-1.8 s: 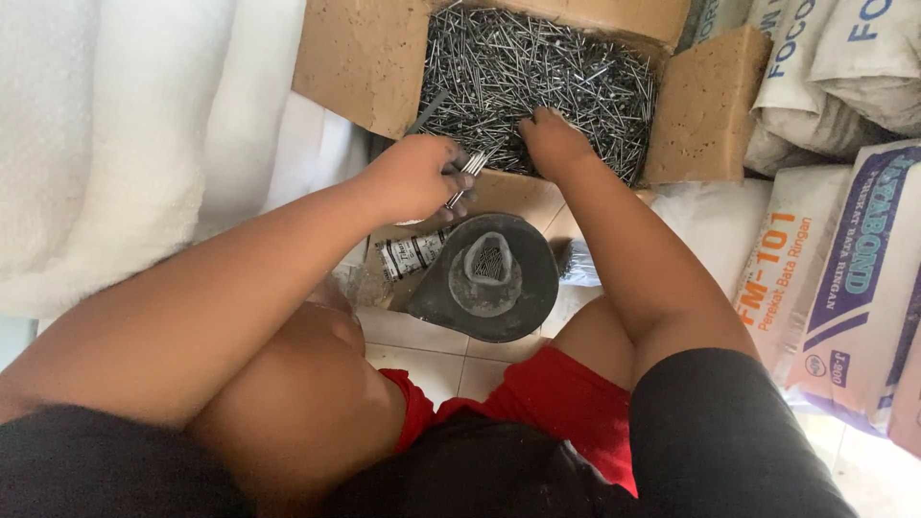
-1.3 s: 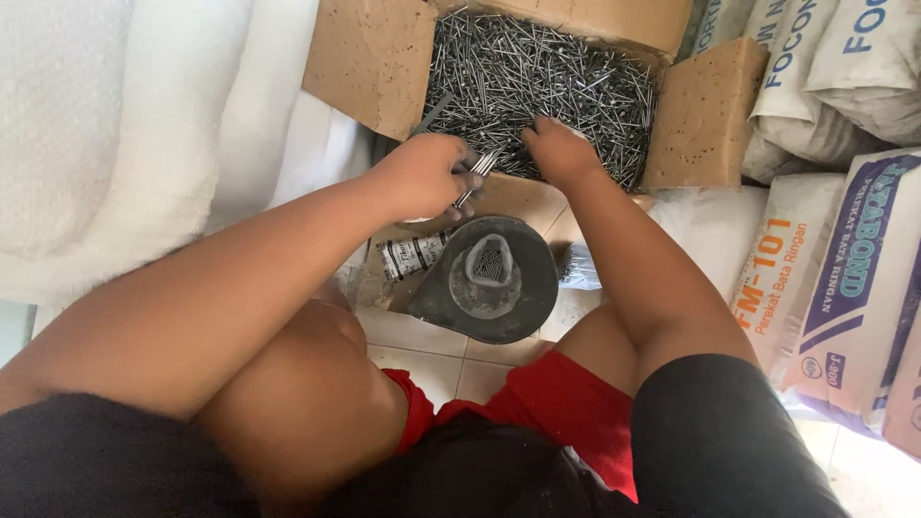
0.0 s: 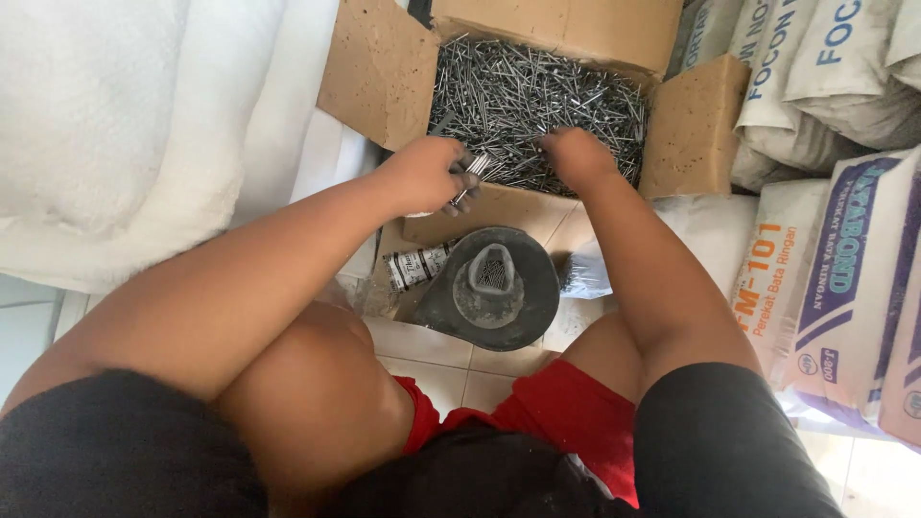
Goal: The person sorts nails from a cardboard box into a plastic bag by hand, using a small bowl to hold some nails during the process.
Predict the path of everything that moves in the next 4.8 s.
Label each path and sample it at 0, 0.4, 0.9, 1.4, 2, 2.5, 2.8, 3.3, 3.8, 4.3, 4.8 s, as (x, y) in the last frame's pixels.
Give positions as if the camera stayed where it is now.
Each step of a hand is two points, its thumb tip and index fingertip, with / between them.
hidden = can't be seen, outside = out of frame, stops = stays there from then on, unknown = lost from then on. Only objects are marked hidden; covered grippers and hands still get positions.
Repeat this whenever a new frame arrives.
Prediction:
bundle of steel nails: (472, 176) (459, 151) (521, 190) (555, 227) (558, 173) (564, 173) (542, 156) (519, 148) (564, 237) (550, 235) (549, 193)
small bunch of steel nails: (548, 137) (566, 144) (580, 224) (578, 238) (616, 155) (615, 157) (614, 161) (607, 181) (586, 213) (605, 228) (615, 177)
left hand: (477, 179)/(473, 171) (480, 155)/(472, 146) (549, 179)/(534, 166) (566, 247)/(557, 212) (573, 201)/(570, 183) (586, 182)/(582, 189) (552, 161)/(560, 173) (532, 154)/(527, 153) (583, 238)/(567, 250) (555, 243)/(548, 247) (580, 221)/(565, 211)
right hand: (555, 150)/(547, 152) (576, 143)/(572, 137) (581, 220)/(580, 204) (582, 229)/(581, 210) (605, 177)/(602, 170) (604, 183)/(600, 177) (602, 187)/(598, 181) (596, 211)/(594, 202) (584, 233)/(584, 221) (599, 249)/(600, 234) (603, 202)/(596, 189)

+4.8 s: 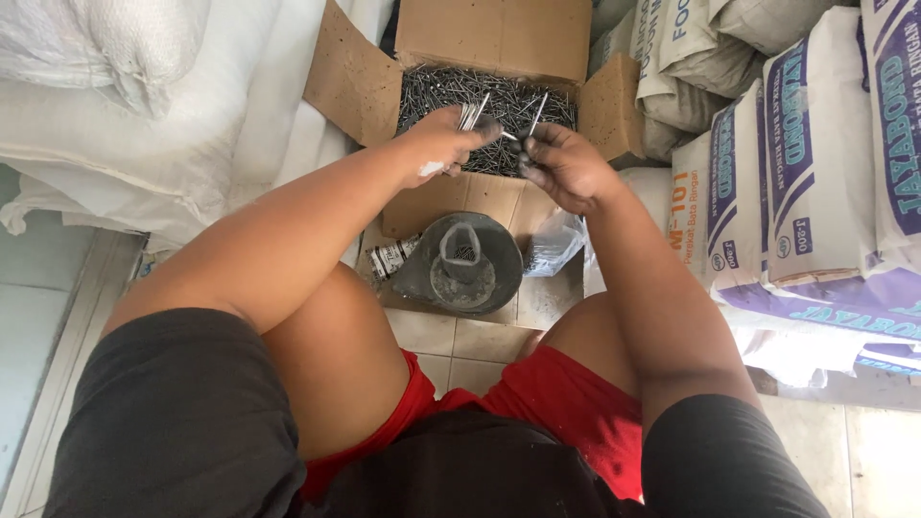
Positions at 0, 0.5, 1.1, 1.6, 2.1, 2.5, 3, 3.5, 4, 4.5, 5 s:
bundle of steel nails: (472, 117) (462, 93) (486, 135) (475, 133) (502, 160) (504, 164) (500, 152) (515, 163) (503, 149) (499, 164) (493, 159)
small bunch of steel nails: (532, 122) (526, 132) (497, 170) (510, 158) hidden hidden hidden hidden hidden hidden hidden
left hand: (497, 133)/(489, 135) (472, 83)/(473, 108) (512, 139)/(500, 145) (488, 128)/(485, 141) (523, 179)/(500, 182) (517, 198)/(496, 198) (510, 167)/(501, 175) (525, 184)/(509, 192) (509, 154)/(511, 159) (493, 198)/(511, 175) (506, 148)/(512, 154)
right hand: (526, 142)/(521, 136) (514, 151)/(510, 143) (497, 177)/(489, 168) (521, 157)/(506, 145) (518, 158)/(507, 147) (513, 156)/(507, 148) (569, 104)/(550, 121) (569, 109)/(550, 126) (521, 135)/(511, 115) (521, 141)/(510, 114) (492, 162)/(503, 102)

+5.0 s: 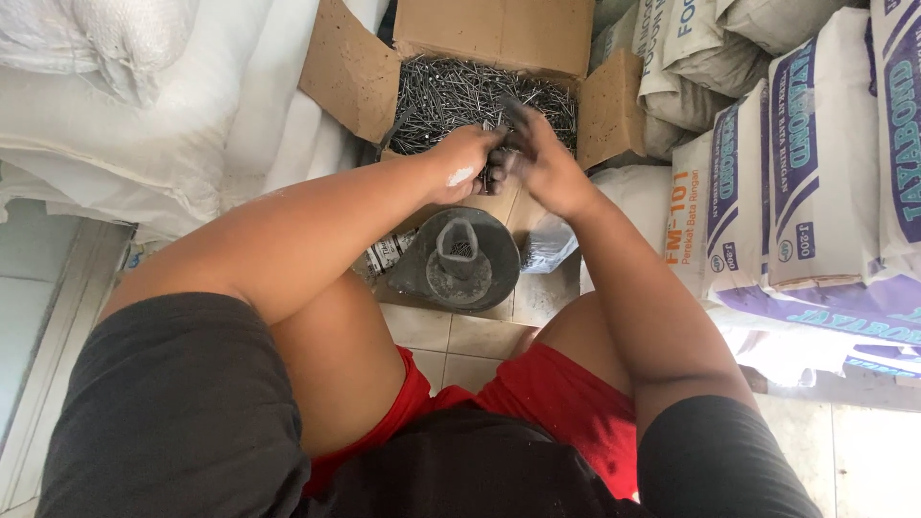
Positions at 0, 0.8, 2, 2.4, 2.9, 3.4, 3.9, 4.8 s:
bundle of steel nails: (495, 158) (492, 161) (477, 163) (481, 155) (486, 154) (495, 169) (502, 169) (466, 205)
left hand: (508, 147)/(515, 153) (494, 160)/(500, 147) (494, 143)/(496, 142) (511, 149)/(508, 145) (519, 144)/(509, 146) (506, 171)/(508, 157) (527, 172)/(522, 168) (485, 211)/(465, 213)
right hand: (496, 162)/(508, 101) (463, 199)/(486, 107) (469, 206)/(485, 110) (474, 191)/(486, 117) (475, 186)/(487, 120) (478, 196)/(492, 136) (516, 197)/(535, 130) (481, 201)/(477, 200)

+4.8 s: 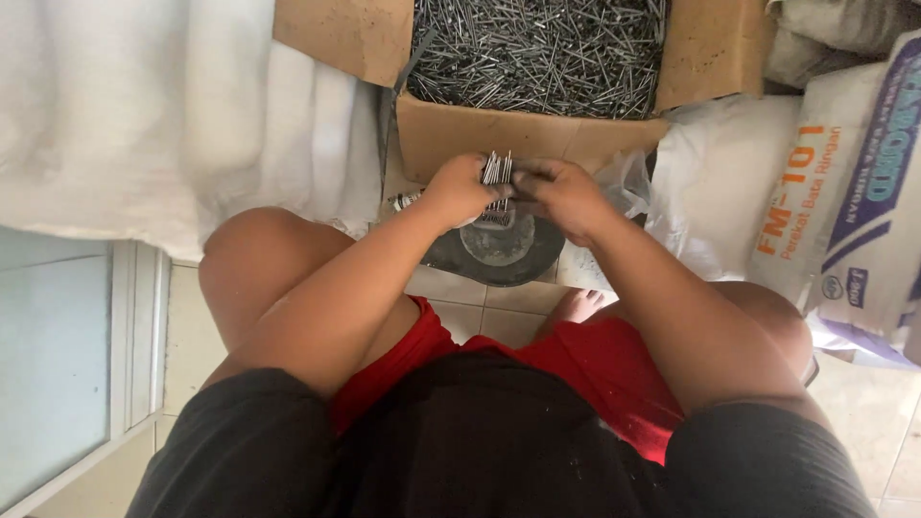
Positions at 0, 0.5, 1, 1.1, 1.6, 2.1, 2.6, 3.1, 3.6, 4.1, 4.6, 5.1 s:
bundle of steel nails: (497, 178) (483, 165) (490, 176) (492, 179) (498, 190) (506, 174) (507, 169) (503, 163) (507, 164) (515, 200) hidden hidden
small clear plastic bag of nails: (495, 214) (495, 214) (496, 208) (503, 210) (508, 208) (517, 217) stops
left hand: (519, 187)/(497, 184) (501, 179)/(486, 171) (479, 203)/(474, 212) (492, 202)/(485, 203) (500, 194)/(488, 193) (528, 185)/(519, 176) (520, 176)/(501, 166) (511, 156)/(503, 155) (532, 172)/(522, 175) (512, 212)/(497, 194) (506, 201)/(495, 207) (505, 212)/(492, 217)
right hand: (513, 179)/(511, 168) (524, 161)/(524, 160) (507, 196)/(514, 189) (509, 210)/(514, 200) (517, 228)/(521, 208) (535, 170)/(540, 161) (515, 161)/(514, 160) (554, 129)/(546, 131) (562, 138)/(548, 149) (526, 212)/(527, 216) (514, 246)/(523, 251) (506, 234)/(508, 228)

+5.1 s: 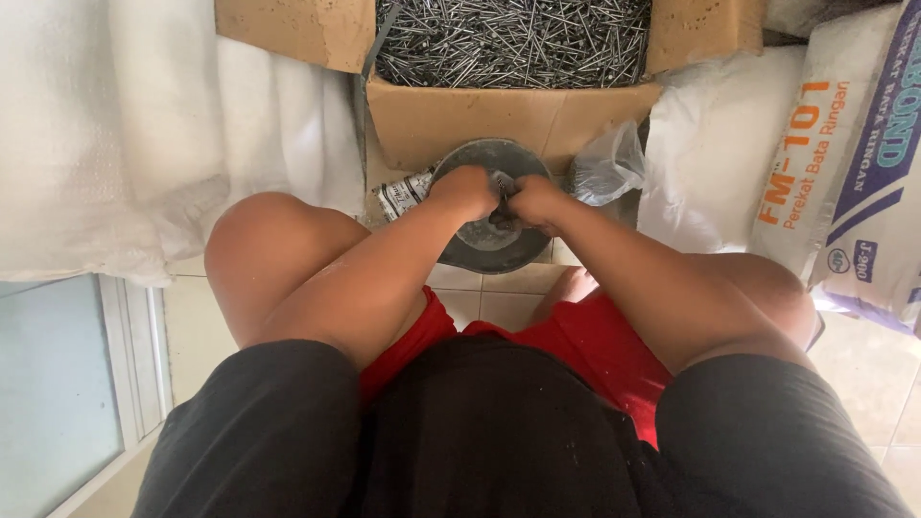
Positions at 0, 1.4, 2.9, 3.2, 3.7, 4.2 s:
left hand: (492, 193)/(479, 200) (474, 185)/(460, 189) (498, 189)/(498, 158) (503, 173)/(496, 151) (479, 164)/(469, 141) (471, 187)/(462, 191)
right hand: (495, 216)/(497, 209) (514, 196)/(509, 198) (527, 153)/(527, 140) (500, 150)/(504, 142) (517, 133)/(518, 137) (497, 178)/(506, 167)

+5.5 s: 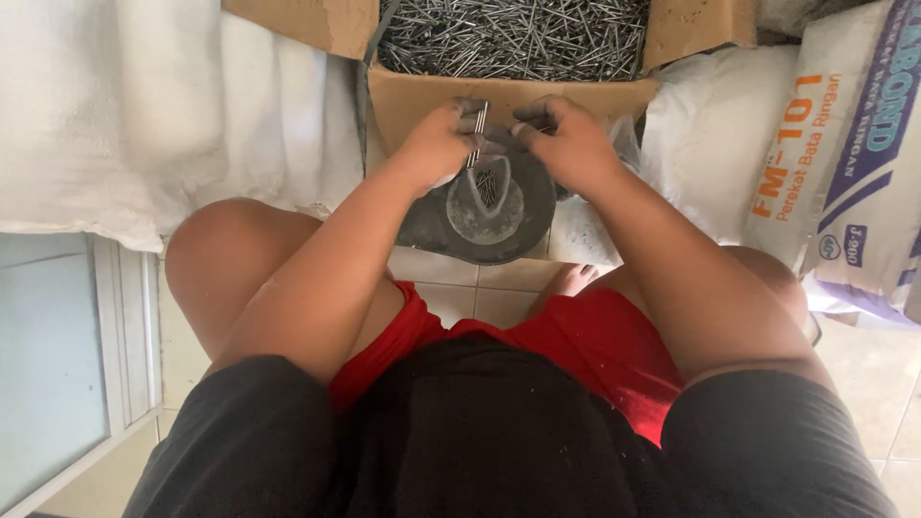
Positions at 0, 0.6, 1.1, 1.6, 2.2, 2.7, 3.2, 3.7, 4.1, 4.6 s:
bundle of steel nails: (476, 132) (502, 127) (511, 142) hidden hidden hidden hidden hidden hidden hidden
left hand: (480, 134)/(474, 106) (509, 139)/(495, 105) (470, 150)/(460, 147) (476, 162)/(467, 171) (493, 112)/(485, 110) (474, 143)/(464, 137) (478, 157)/(470, 160) (483, 127)/(458, 105) (490, 105)/(465, 88) (494, 99)/(475, 90)
right hand: (520, 127)/(523, 114) (513, 121)/(512, 121) (520, 127)/(525, 121) (494, 185)/(500, 178) (501, 138)/(510, 133) (507, 146)/(518, 147) (493, 182)/(498, 175) (525, 67)/(538, 36) (490, 57)/(495, 28) (500, 58)/(497, 36)

